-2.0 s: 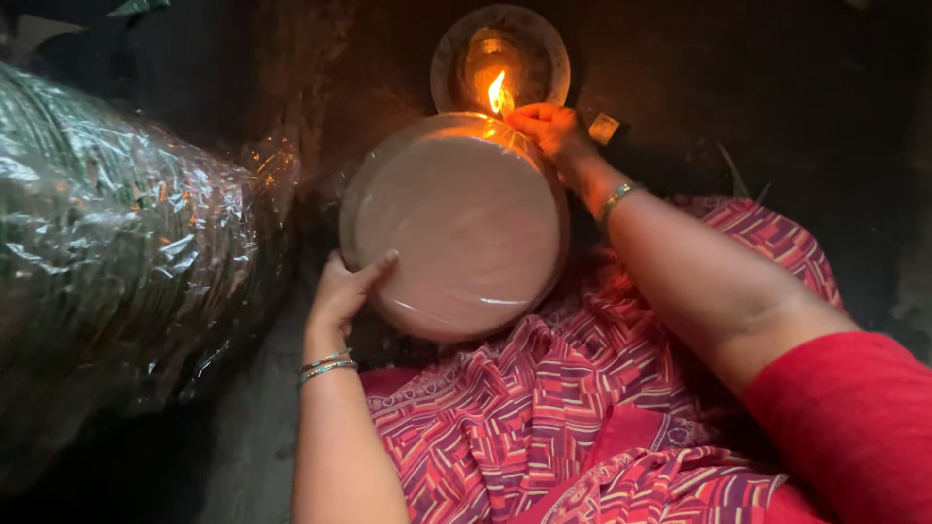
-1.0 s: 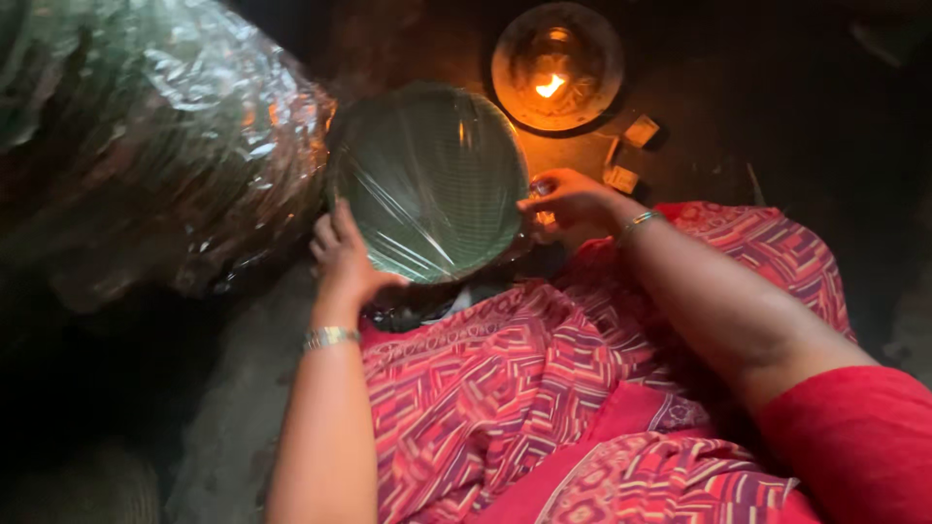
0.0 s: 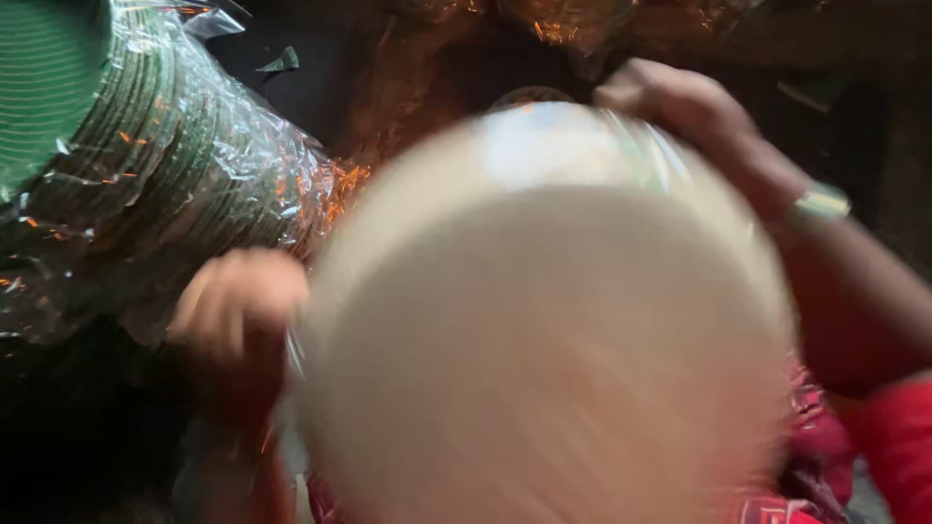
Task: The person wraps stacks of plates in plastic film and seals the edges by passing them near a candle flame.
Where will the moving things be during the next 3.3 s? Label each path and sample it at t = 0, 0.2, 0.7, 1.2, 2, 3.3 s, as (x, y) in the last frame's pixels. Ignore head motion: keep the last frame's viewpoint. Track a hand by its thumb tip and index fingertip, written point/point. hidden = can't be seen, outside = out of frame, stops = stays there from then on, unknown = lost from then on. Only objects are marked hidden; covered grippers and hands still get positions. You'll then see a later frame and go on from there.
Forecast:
plastic-wrapped stack of green plates: (542, 335) (360, 81) (501, 273) (513, 259) (524, 283) (510, 217)
left hand: (320, 290)/(308, 287) (318, 235)/(306, 235) (385, 241)/(387, 243) (399, 221)/(401, 227) (462, 167)/(467, 170) (491, 267)/(420, 172)
right hand: (587, 159)/(568, 151) (540, 182)/(520, 174) (541, 168)/(535, 168) (560, 156)/(582, 150) (496, 205)/(488, 198) (624, 264)/(610, 173)

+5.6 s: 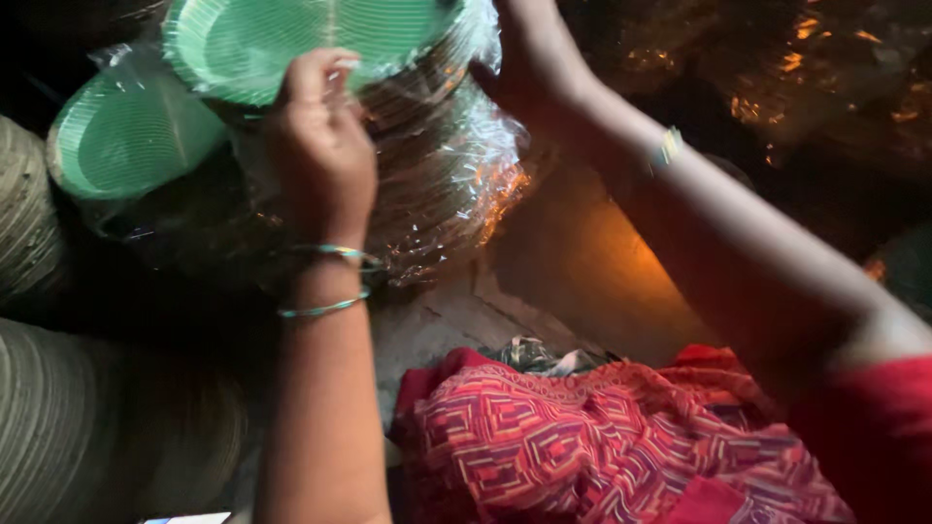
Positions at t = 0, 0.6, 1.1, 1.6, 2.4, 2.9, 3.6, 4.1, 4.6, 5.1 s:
plastic-wrapped stack of green plates: (323, 32) (330, 43) (333, 35) (505, 262) (596, 249) (607, 229) (710, 373) (616, 189) (603, 316) (611, 328)
left hand: (336, 70)/(348, 58) (196, 108)/(100, 27) outside (299, 95)/(302, 89) (520, 270)/(460, 262) (536, 275)/(520, 291) (488, 263)/(478, 274) (484, 244)/(477, 243) (513, 236)/(514, 241) (533, 242)/(531, 244)
right hand: (469, 59)/outside (396, 122)/(355, 78) unknown

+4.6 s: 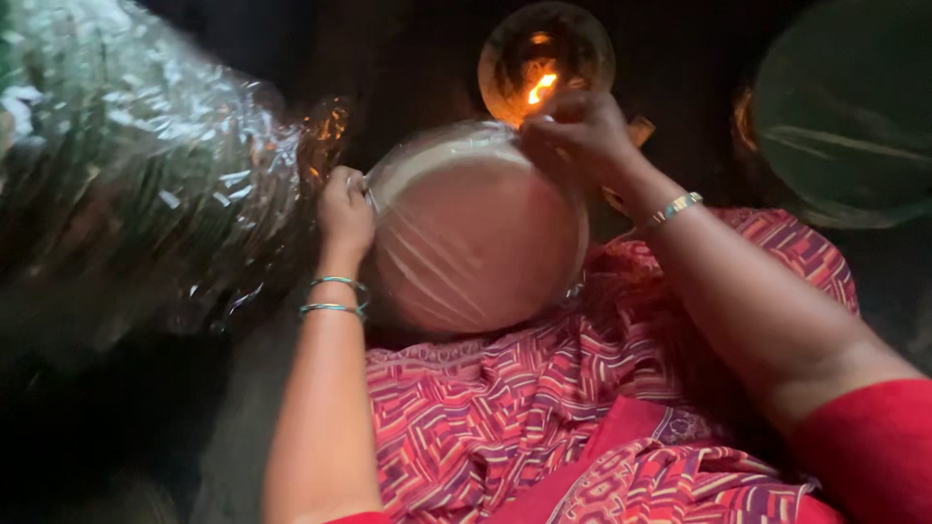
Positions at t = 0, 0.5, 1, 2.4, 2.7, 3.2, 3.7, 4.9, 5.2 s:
plastic-wrapped stack of green plates: (475, 230) (499, 230) (484, 222) (487, 200) (464, 211) (449, 186) (440, 191) (491, 263) (499, 257)
left hand: (351, 173)/(357, 178) (387, 167)/(388, 171) (393, 157)/(398, 158) (410, 210)/(378, 191) (421, 278)/(338, 214) (408, 283)/(356, 227) (399, 285)/(402, 287) (372, 222)/(373, 222) (376, 220)/(379, 223)
right hand: (531, 123)/(530, 122) (550, 126)/(564, 120) (522, 201)/(510, 181) (570, 119)/(572, 114) (584, 153)/(561, 109) (537, 216)/(541, 218) (545, 223)/(549, 231) (545, 153)/(546, 152) (547, 145)/(566, 141)

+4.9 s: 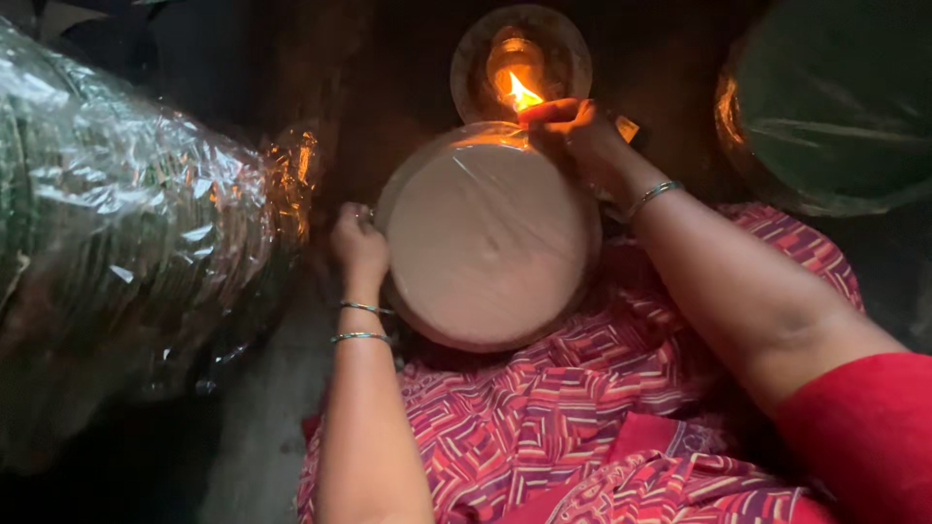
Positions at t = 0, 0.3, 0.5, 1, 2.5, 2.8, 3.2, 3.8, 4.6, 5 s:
plastic-wrapped stack of green plates: (488, 237) (496, 230) (473, 238) (488, 272) (689, 118) (889, 53) (877, 56) (625, 87) stops
left hand: (364, 210)/(366, 210) (368, 207)/(371, 209) (340, 193)/(348, 196) (411, 146)/(417, 153) (619, 209)/(581, 89) (691, 156)/(717, 74) (710, 174)/(704, 92) (390, 384)/(363, 381) (283, 306)/(283, 284) (296, 414)/(300, 400)
right hand: (532, 120)/(533, 119) (533, 112)/(552, 105) (528, 138)/(529, 117) (454, 181)/(448, 172) (735, 213)/(779, 132) (810, 174)/(830, 152) (776, 185)/(792, 156) (739, 167)/(747, 158) (415, 277)/(400, 260) (384, 287)/(375, 270)

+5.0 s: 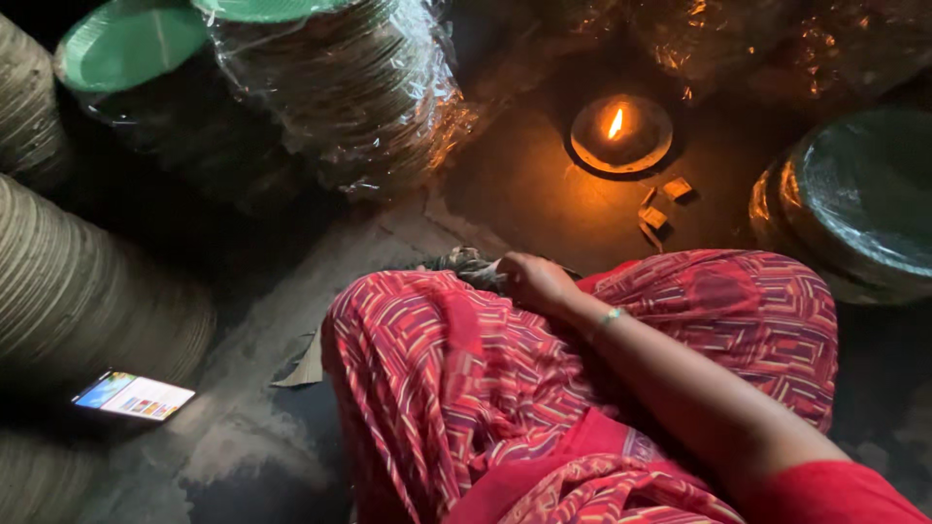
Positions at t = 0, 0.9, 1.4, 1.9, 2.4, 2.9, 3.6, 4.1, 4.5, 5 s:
plastic-wrapped stack of green plates: (284, 9) hidden hidden hidden (281, 36) (380, 44) (505, 197) (518, 212) (524, 199) (524, 216)
left hand: (379, 352)/(384, 344) (327, 360)/(333, 353) (328, 383)/(338, 371) (302, 283)/(271, 259) (201, 34)/(203, 21) outside (401, 284)/(404, 283) (475, 242)/(460, 256) (465, 233)/(456, 251) (456, 251)/(452, 254)
right hand: (506, 294)/(505, 278) (545, 242)/(552, 232) (525, 335)/(525, 335) (506, 317)/(498, 330) (509, 325)/(513, 319) (535, 175)/(544, 123) (595, 282)/(593, 281) (553, 263)/(576, 256) (596, 234)/(592, 241) (613, 235)/(620, 225)

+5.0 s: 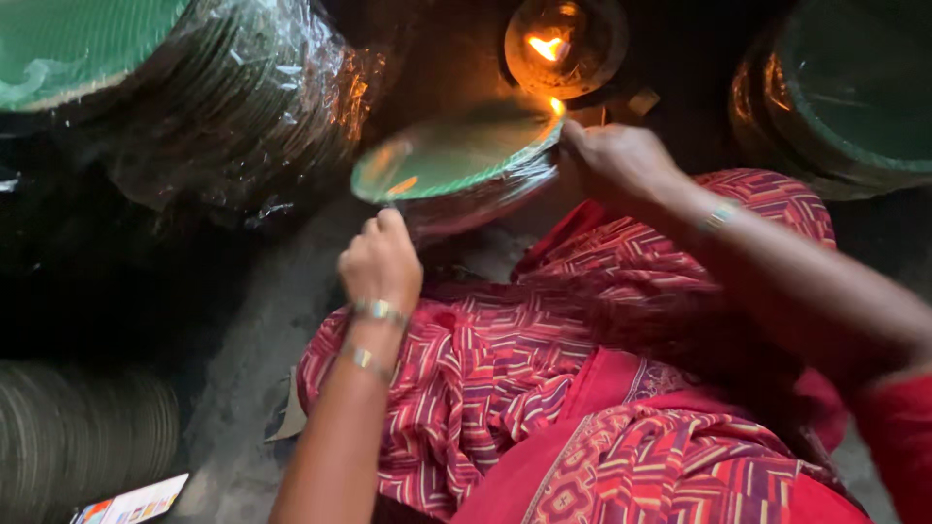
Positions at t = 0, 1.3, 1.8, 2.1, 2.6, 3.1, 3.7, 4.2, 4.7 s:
plastic-wrapped stack of green plates: (459, 160) (504, 225) (525, 229) (524, 230) (512, 220) (510, 237) (514, 218) (488, 208) (444, 180)
left hand: (395, 230)/(391, 235) (380, 141)/(384, 150) (418, 161)/(420, 157) (414, 160)/(415, 161) (424, 127)/(425, 132) (409, 125)/(412, 133) (454, 225)/(422, 218) (424, 197)/(393, 180) (476, 264)/(453, 202)
right hand: (570, 153)/(575, 138) (586, 120)/(582, 113) (593, 125)/(609, 121) (583, 123)/(610, 118) (570, 184)/(556, 164) (495, 181)/(501, 169) (587, 124)/(579, 127) (583, 135)/(584, 131) (531, 152)/(531, 118)

